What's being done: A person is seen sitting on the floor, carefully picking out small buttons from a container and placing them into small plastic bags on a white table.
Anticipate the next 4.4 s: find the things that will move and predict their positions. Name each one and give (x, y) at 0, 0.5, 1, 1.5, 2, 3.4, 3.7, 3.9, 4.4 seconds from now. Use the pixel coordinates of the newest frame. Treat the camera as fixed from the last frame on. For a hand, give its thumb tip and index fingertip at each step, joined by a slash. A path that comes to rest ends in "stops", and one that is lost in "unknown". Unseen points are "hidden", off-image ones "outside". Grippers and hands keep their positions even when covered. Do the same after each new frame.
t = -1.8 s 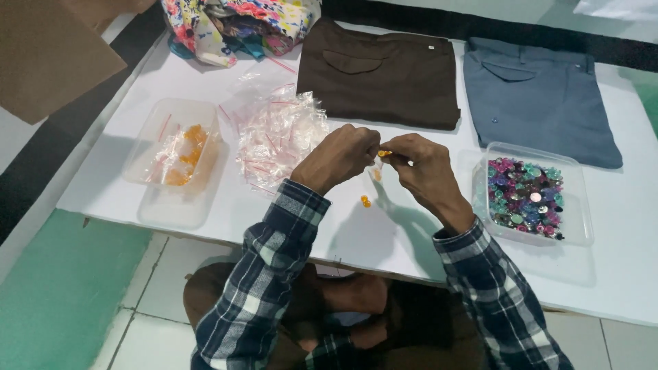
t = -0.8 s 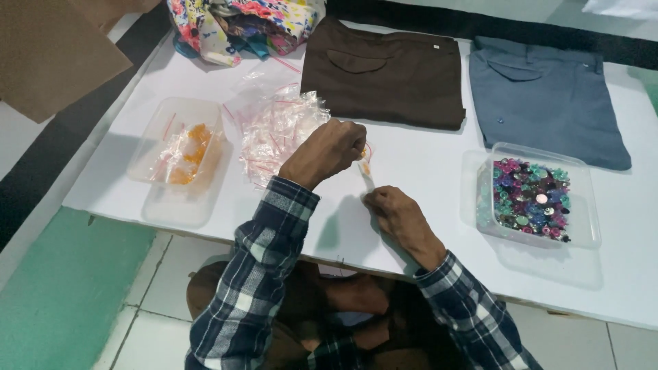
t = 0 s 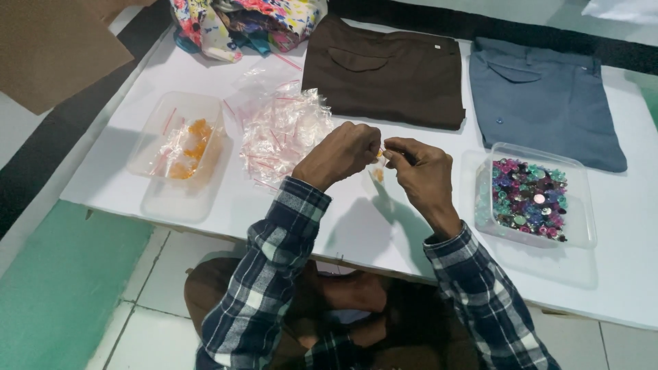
small clear zip bag: (377, 169) (384, 168) (387, 165) (391, 160) (391, 164) (180, 117) (188, 134) (190, 140) (194, 138)
left hand: (372, 153)/(369, 156) (378, 152)/(375, 155) (382, 153)/(377, 158) (386, 161)/(387, 133) (399, 160)/(397, 146) (155, 102)/(157, 106) (167, 119)/(170, 120) (171, 128)/(163, 121) (184, 137)/(184, 137)
right hand: (389, 153)/(386, 141) (399, 153)/(389, 145) (392, 163)/(398, 133) (410, 155)/(424, 117) (405, 151)/(404, 146) (189, 112)/(198, 102) (184, 125)/(190, 115) (184, 136)/(196, 138) (202, 145)/(199, 139)

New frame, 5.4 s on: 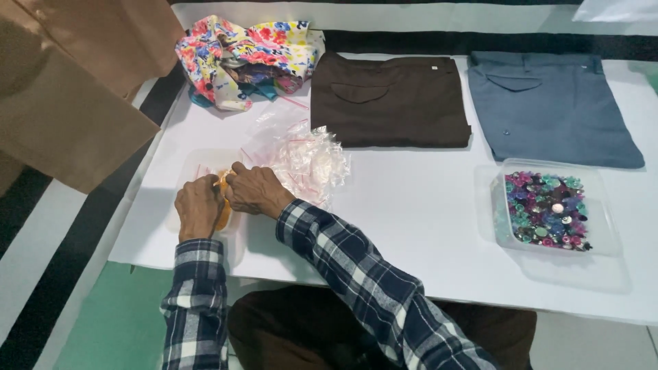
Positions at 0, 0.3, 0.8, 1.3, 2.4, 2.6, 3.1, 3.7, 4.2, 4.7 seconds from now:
left hand: (213, 189)/(217, 180) (208, 170)/(208, 163) (400, 162)/(403, 158) (510, 198)/(523, 199) (517, 191)/(535, 178) (520, 192)/(529, 180) (509, 186)/(524, 185) (516, 182)/(524, 184) (524, 180)/(529, 180) (547, 194)/(557, 185)
right hand: (231, 189)/(232, 184) (228, 185)/(222, 159) (438, 176)/(436, 171) (563, 208)/(553, 198) (524, 208)/(527, 202) (514, 212)/(519, 204) (555, 199)/(544, 188) (547, 195)/(537, 185) (544, 212)/(535, 204) (559, 194)/(564, 180)

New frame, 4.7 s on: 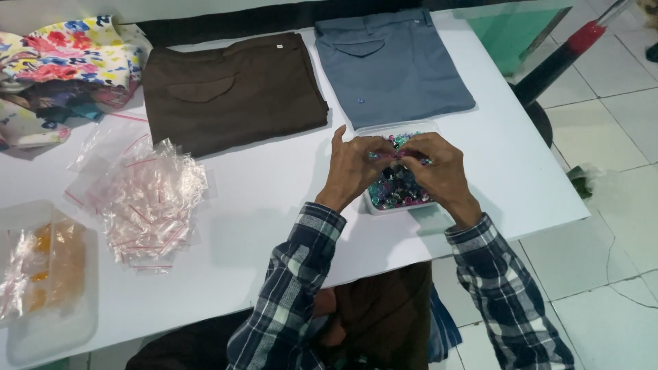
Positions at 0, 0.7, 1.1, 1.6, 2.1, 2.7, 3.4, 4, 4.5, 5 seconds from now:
pink button: (396, 155) (316, 181) (276, 193) stops
pink button: (402, 154) (322, 179) (280, 193) (285, 195) stops
left hand: (391, 161)/(395, 151) (336, 174)/(329, 165) (274, 193)/(269, 192) (277, 202)/(274, 186) (366, 184)/(371, 178) (365, 158)/(375, 152) (366, 150)/(373, 148) (368, 149)/(376, 144) (377, 150)/(380, 144) (391, 147)/(392, 139)
right hand: (402, 158)/(401, 144) (337, 172)/(332, 167) (280, 194)/(279, 187) (281, 200)/(277, 179) (409, 169)/(404, 162) (394, 158)/(397, 151) (395, 146)/(396, 142) (394, 144)/(393, 142) (406, 140)/(401, 137) (397, 142)/(394, 139)

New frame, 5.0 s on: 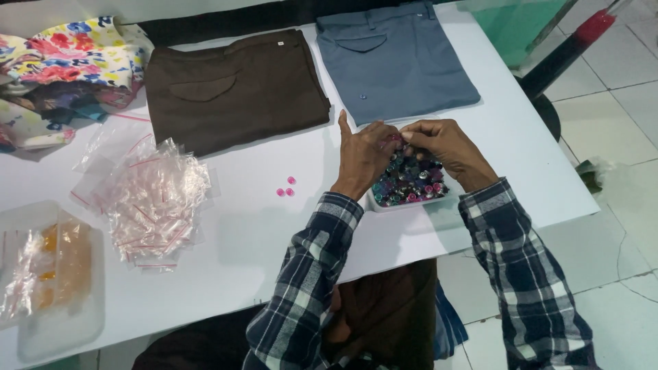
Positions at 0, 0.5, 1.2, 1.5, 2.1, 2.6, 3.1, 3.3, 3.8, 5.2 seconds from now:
pink button: hidden (381, 146) (275, 204) (281, 200) (283, 203) (284, 205) (284, 205) (284, 205) (284, 205) hidden
pink button: (401, 134) (391, 148) (289, 199) (287, 198) (296, 201) (296, 201) (296, 201) (296, 201) (296, 201) hidden
left hand: (396, 142)/(397, 133) (381, 152)/(381, 141) (274, 205)/(272, 199) (279, 203)/(277, 197) (301, 201)/(294, 193) (367, 152)/(379, 146) (370, 149)/(375, 152) (378, 146)/(374, 151) (380, 144)/(387, 136) (271, 209)/(267, 199)
right hand: (402, 137)/(399, 133) (390, 158)/(390, 137) (287, 201)/(285, 191) (285, 202)/(285, 193) (339, 196)/(335, 193) (383, 147)/(380, 150) (393, 146)/(387, 141) (387, 144)/(386, 142) (393, 149)/(386, 141) (273, 208)/(276, 186)

